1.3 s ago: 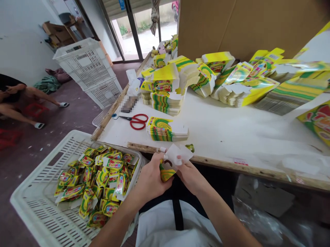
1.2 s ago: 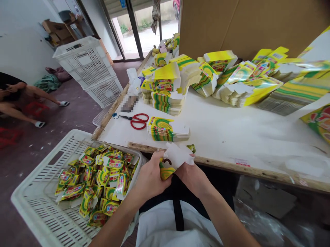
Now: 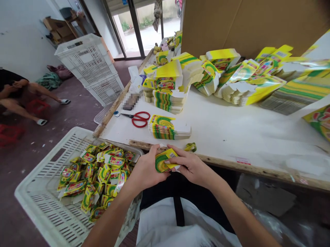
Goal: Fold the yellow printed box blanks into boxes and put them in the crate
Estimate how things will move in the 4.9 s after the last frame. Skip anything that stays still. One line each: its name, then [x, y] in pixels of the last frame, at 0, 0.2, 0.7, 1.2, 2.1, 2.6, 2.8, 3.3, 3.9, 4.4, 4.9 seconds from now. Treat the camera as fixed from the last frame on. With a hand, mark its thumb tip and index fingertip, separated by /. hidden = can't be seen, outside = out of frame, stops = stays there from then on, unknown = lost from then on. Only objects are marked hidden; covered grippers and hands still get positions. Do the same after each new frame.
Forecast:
yellow printed box blank: [167, 161] [166, 157] [157, 159] [156, 159] [156, 158] [128, 155] [118, 161] [94, 177] stops
yellow printed box blank: [168, 122] [168, 122] [168, 122] [168, 122] [168, 122] [168, 122] [164, 121] [157, 128] [156, 151] [163, 164] [173, 167]
left hand: [167, 172]/[161, 147] [167, 168]/[162, 146] [157, 168]/[153, 147] [160, 163]/[153, 148] [162, 168]/[149, 146] [133, 162]/[124, 149] [121, 165]/[110, 153] [153, 163]/[152, 146] [154, 151]/[156, 148] [171, 184]/[165, 155] [171, 177]/[170, 157]
right hand: [175, 165]/[164, 165] [171, 167]/[166, 150] [161, 162]/[155, 144] [162, 152]/[156, 140] [163, 170]/[162, 137] [166, 149]/[164, 135] [175, 130]/[172, 120] [166, 140]/[166, 126] [163, 158]/[163, 154] [169, 168]/[159, 162] [173, 159]/[166, 146]

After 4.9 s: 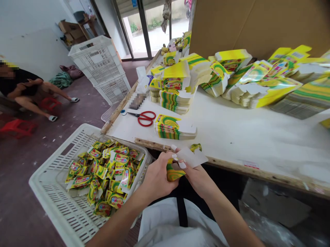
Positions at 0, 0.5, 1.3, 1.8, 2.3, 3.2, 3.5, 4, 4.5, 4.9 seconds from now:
yellow printed box blank: [179, 165] [172, 159] [172, 157] [174, 156] [172, 161] [112, 180] stops
yellow printed box blank: hidden hidden hidden hidden hidden [159, 129] [145, 148] [164, 150] [163, 152] [168, 152]
yellow printed box blank: hidden hidden hidden hidden hidden [170, 117] [183, 124] stops
left hand: [176, 176]/[175, 155] [170, 168]/[167, 152] [173, 165]/[161, 148] [168, 154]/[160, 144] [169, 159]/[161, 149] [155, 154]/[153, 142] [131, 145]/[152, 144] [157, 144]/[158, 144] [159, 146]/[160, 147] [161, 151]/[162, 148]
right hand: [179, 157]/[172, 145] [182, 161]/[177, 144] [184, 163]/[180, 159] [184, 163]/[180, 151] [185, 151]/[178, 143] [172, 139]/[174, 125] [157, 167]/[160, 154] [169, 156]/[165, 156] [169, 160]/[167, 156] [173, 159]/[169, 161]

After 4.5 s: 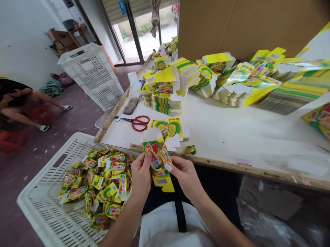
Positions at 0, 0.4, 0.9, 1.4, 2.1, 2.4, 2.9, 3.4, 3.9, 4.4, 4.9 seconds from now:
yellow printed box blank: [157, 158] [161, 157] [158, 169] [173, 166] [181, 171] [172, 171] [170, 171] [178, 170] [176, 164] [174, 167] [169, 160]
left hand: [152, 152]/[154, 152] [155, 157]/[157, 154] [146, 156]/[148, 152] [181, 187]/[173, 156] [180, 185]/[179, 161] [176, 180]/[179, 164] [167, 180]/[166, 157] [171, 171]/[171, 164] [170, 170]/[172, 154] [170, 177]/[172, 152] [165, 158]/[156, 149]
right hand: [163, 166]/[161, 161] [166, 165]/[163, 167] [171, 175]/[165, 185] [187, 171]/[190, 150] [190, 160]/[169, 157] [173, 181]/[170, 153] [178, 174]/[168, 157] [200, 162]/[179, 151] [184, 169]/[178, 145] [179, 173]/[167, 163] [184, 170]/[173, 162]

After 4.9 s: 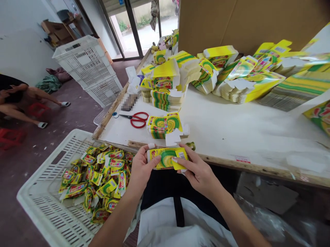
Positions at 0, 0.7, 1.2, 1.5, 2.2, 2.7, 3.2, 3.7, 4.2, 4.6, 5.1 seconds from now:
yellow printed box blank: [167, 158] [167, 162] [112, 158] [95, 181] stops
yellow printed box blank: [173, 124] [173, 124] [172, 122] [166, 120] [149, 161] [155, 154] [169, 151] [176, 162] [188, 164] [176, 164] [176, 160]
left hand: [163, 155]/[154, 146] [160, 162]/[156, 154] [122, 155]/[116, 149] [148, 157]/[147, 149] [143, 161]/[154, 143] [143, 155]/[162, 144] [162, 153]/[166, 148] [184, 183]/[176, 146] [187, 177]/[186, 155] [177, 169]/[180, 152] [174, 173]/[173, 152]
right hand: [182, 167]/[171, 159] [173, 168]/[175, 146] [169, 130]/[177, 114] [171, 131]/[171, 113] [170, 170]/[165, 157] [164, 172]/[167, 155] [175, 158]/[172, 154] [186, 168]/[170, 171] [185, 156]/[176, 145] [183, 166]/[172, 150] [188, 165]/[176, 161]

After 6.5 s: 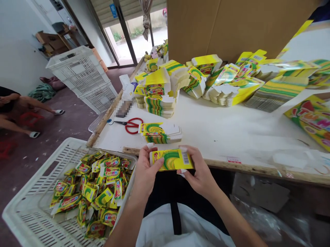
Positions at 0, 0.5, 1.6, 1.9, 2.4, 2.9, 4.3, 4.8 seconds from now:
yellow printed box blank: [172, 159] [155, 158] hidden hidden hidden hidden hidden hidden
yellow printed box blank: [158, 129] [158, 129] [132, 158] [152, 153] [155, 165] [170, 164] [145, 162] hidden
left hand: [165, 158]/[154, 146] [146, 154]/[138, 144] [112, 153]/[134, 151] [143, 153]/[147, 149] [166, 181]/[159, 151] [170, 175]/[169, 161] [143, 172]/[140, 154] [144, 169]/[142, 156]
right hand: [179, 166]/[180, 150] [169, 158]/[172, 137] [144, 181]/[142, 166] [158, 160]/[155, 153] [168, 168]/[153, 168] [171, 156]/[165, 144] [162, 159]/[162, 141] [164, 134]/[159, 128]

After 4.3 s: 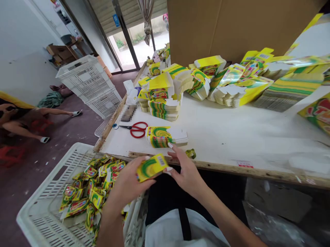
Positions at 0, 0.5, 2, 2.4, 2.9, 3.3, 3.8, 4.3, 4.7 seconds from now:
yellow printed box blank: [164, 132] [161, 133] [168, 170] [167, 172] [177, 172] [173, 179] [172, 168] [170, 164] [101, 151]
left hand: [150, 177]/[146, 159] [151, 174]/[149, 161] [159, 161]/[157, 158] [174, 195]/[160, 152] [178, 182]/[175, 162] [179, 188]/[178, 167] [172, 179]/[165, 160] [171, 174]/[166, 157] [114, 155]/[99, 155]
right hand: [169, 164]/[168, 145] [170, 138]/[165, 132] [171, 171]/[168, 171] [180, 173]/[166, 176] [178, 164]/[167, 156] [173, 187]/[168, 159] [183, 172]/[170, 165] [175, 170]/[173, 153] [171, 156]/[169, 142]

